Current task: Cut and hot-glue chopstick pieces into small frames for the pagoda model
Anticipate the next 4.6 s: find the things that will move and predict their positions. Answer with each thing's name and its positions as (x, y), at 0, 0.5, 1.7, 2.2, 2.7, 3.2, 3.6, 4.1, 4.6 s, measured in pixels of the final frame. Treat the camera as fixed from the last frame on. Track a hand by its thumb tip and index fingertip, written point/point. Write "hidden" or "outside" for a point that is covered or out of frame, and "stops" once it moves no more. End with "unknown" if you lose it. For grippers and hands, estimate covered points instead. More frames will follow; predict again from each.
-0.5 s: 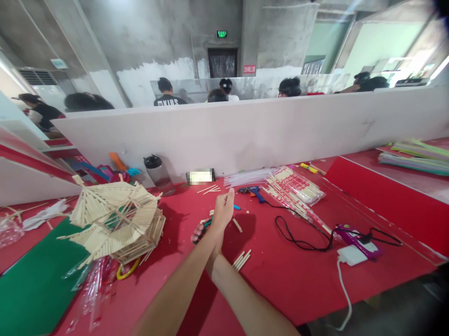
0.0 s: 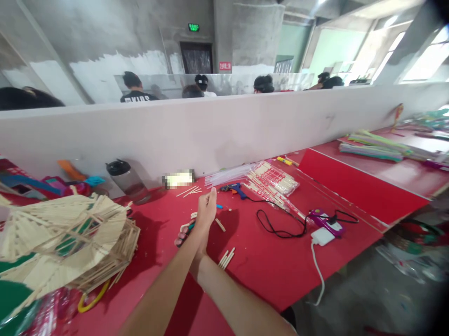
green-handled cutting pliers: hidden (202, 226) (240, 213) stops
long chopstick piece: hidden (200, 201) (183, 203) (194, 203) (200, 228) (203, 227) (202, 229) (199, 231) (199, 232)
long chopstick piece: hidden hidden hidden (173, 238) (180, 244) (186, 237) (183, 238) stops
short chopstick piece: hidden hidden (187, 223) (187, 223) (188, 222) (193, 214) (193, 215) stops
left hand: (213, 188)/(210, 205) (182, 182)/(182, 200) (165, 200)/(168, 211) (178, 211)/(185, 215) (186, 223)/(186, 225) (189, 217)/(195, 212) (189, 217)/(194, 214) (188, 218)/(193, 216) (187, 219)/(189, 219)

